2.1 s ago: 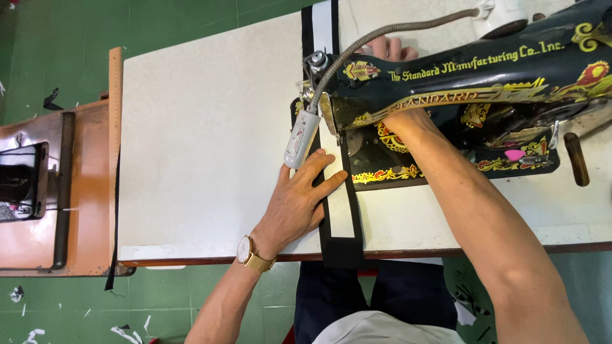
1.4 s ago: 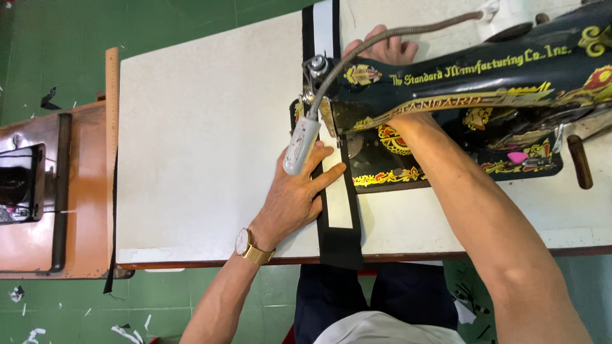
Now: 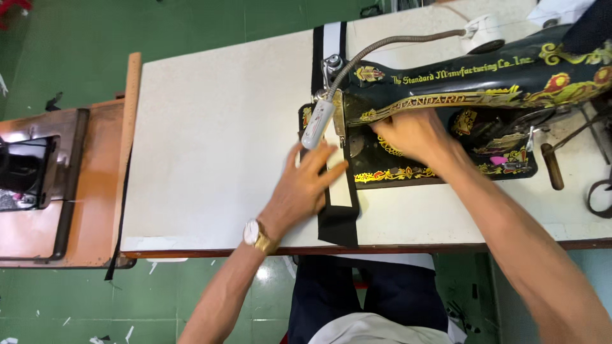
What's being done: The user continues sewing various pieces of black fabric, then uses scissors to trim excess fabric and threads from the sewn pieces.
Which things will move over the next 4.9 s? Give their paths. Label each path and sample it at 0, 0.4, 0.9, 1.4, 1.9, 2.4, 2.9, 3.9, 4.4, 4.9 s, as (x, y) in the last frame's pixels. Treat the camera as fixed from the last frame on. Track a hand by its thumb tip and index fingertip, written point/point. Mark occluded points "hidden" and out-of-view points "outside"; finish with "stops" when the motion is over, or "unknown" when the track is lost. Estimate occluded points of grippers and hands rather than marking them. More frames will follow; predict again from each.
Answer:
black fabric strip with white interfacing: (335, 143) (339, 156) (340, 155) (336, 145) (336, 141) (335, 139) (335, 135) (333, 132) stops
left hand: (318, 184)/(346, 164) (327, 206)/(345, 193) (331, 219)/(350, 204) (338, 233)/(353, 207) (329, 230)/(351, 205) (353, 238)/(351, 203) (354, 234)/(354, 205) (350, 222)/(350, 194) (347, 215)/(348, 189) (347, 210)/(349, 182)
right hand: (390, 134)/(395, 141) (365, 248)/(360, 231) (368, 244)/(373, 233) (375, 220)/(387, 227) (362, 109)/(374, 61) (354, 110)/(366, 66) (355, 99)/(367, 62) (358, 77)/(368, 65) stops

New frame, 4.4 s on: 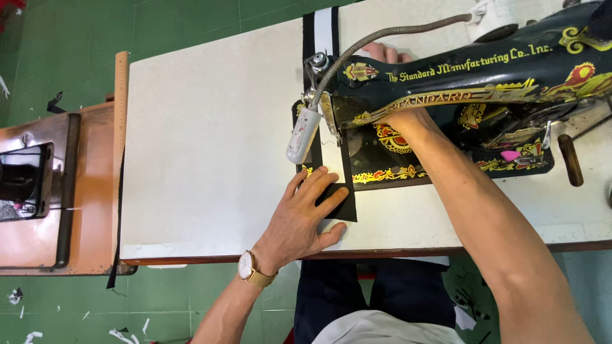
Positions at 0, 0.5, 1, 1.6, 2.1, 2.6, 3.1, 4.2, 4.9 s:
black fabric strip with white interfacing: (325, 132) (324, 129) (324, 128) (323, 125) (323, 119) (320, 106) (319, 99) (318, 48) (319, 45)
left hand: (345, 222)/(345, 195) (344, 217)/(345, 187) (342, 212)/(344, 181) (344, 212)/(343, 175) (344, 209)/(343, 175) (343, 204)/(343, 174) (342, 203)/(341, 169) (342, 198)/(339, 158) (342, 197)/(337, 154)
right hand: (350, 76)/(364, 55) (352, 74)/(366, 55) (351, 72)/(365, 54) (348, 80)/(362, 51) (352, 73)/(365, 54) (351, 71)/(365, 56) (352, 75)/(363, 53) (342, 67)/(355, 58) (347, 59)/(346, 56)

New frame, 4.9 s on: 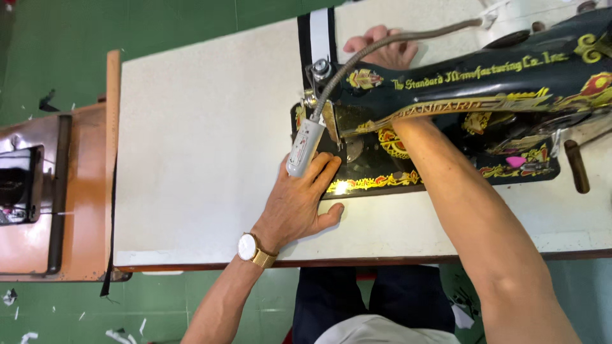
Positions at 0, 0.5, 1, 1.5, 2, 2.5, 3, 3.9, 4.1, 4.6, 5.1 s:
wide black seamed fabric strip: hidden hidden hidden hidden (376, 302) (365, 295) (329, 309) (364, 266) (356, 257) (336, 232) (356, 238)
left hand: (343, 203)/(338, 159) (343, 203)/(337, 158) (343, 203)/(339, 158) (340, 199)/(331, 170) (372, 309)/(361, 301) (352, 306)/(352, 274) (303, 236)/(309, 238) (353, 252)/(348, 222) (338, 203)/(337, 186) (333, 195)/(335, 178) (345, 216)/(345, 190)
right hand: (348, 59)/(347, 56) (343, 55)/(348, 43) (354, 49)/(349, 38) (324, 67)/(351, 29) (400, 292)/(391, 290) (374, 306)/(366, 270) (346, 332)/(365, 334) (357, 213)/(358, 194) (356, 219)/(357, 195) (354, 216)/(356, 191) (358, 221)/(357, 190)

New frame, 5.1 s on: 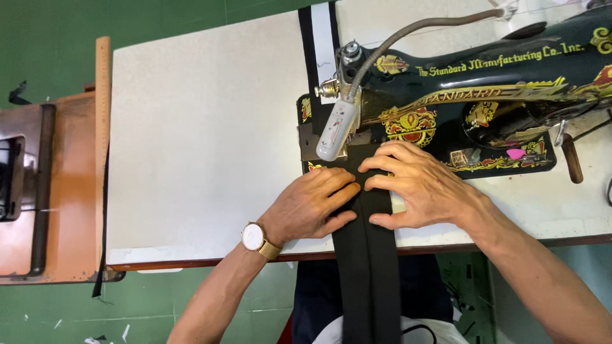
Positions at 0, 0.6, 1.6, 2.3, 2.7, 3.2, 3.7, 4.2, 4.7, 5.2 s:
wide black seamed fabric strip: (367, 234) (366, 223) (367, 220) (368, 221) (369, 221) (363, 225) (365, 235) (369, 233) (368, 228) (368, 224)
left hand: (356, 213)/(356, 187) (358, 208)/(355, 180) (357, 199)/(350, 161) (357, 195)/(349, 156) (356, 193)/(357, 155) (354, 194)/(356, 161) (359, 194)/(360, 160) (355, 193)/(355, 159) (354, 188)/(353, 156) (352, 186)/(352, 164)
right hand: (368, 218)/(366, 187) (369, 212)/(366, 175) (371, 204)/(365, 166) (370, 200)/(366, 163) (370, 198)/(367, 162) (538, 159)/(504, 165) (524, 161)/(501, 185) (367, 211)/(370, 179) stops

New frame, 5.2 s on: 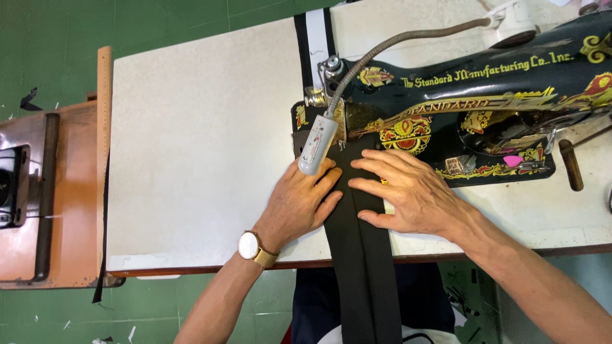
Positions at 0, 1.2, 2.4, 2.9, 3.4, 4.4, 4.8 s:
wide black seamed fabric strip: (359, 232) (360, 227) (360, 222) (360, 219) (359, 216) (355, 211) (352, 205)

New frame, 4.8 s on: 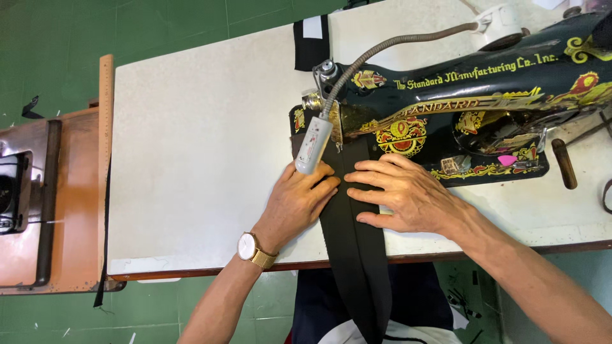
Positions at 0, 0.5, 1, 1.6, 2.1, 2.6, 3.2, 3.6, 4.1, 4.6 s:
wide black seamed fabric strip: (350, 205) (350, 204) (351, 200) (348, 197) (348, 195) (351, 190) (348, 186) (347, 181) (345, 176) (343, 173)
left hand: (340, 194)/(339, 181) (343, 194)/(337, 173) (347, 201)/(338, 174) (340, 192)/(336, 181) (336, 188)/(331, 178) (345, 206)/(337, 187) (342, 197)/(335, 176) (346, 205)/(337, 186) (343, 198)/(333, 174) (342, 196)/(337, 182)
right hand: (356, 218)/(352, 195) (355, 224)/(351, 188) (355, 229)/(353, 191) (355, 224)/(351, 193) (355, 217)/(351, 190) (355, 212)/(356, 189) (355, 217)/(356, 189) (352, 230)/(354, 196) (354, 226)/(354, 192) (353, 223)/(354, 199)

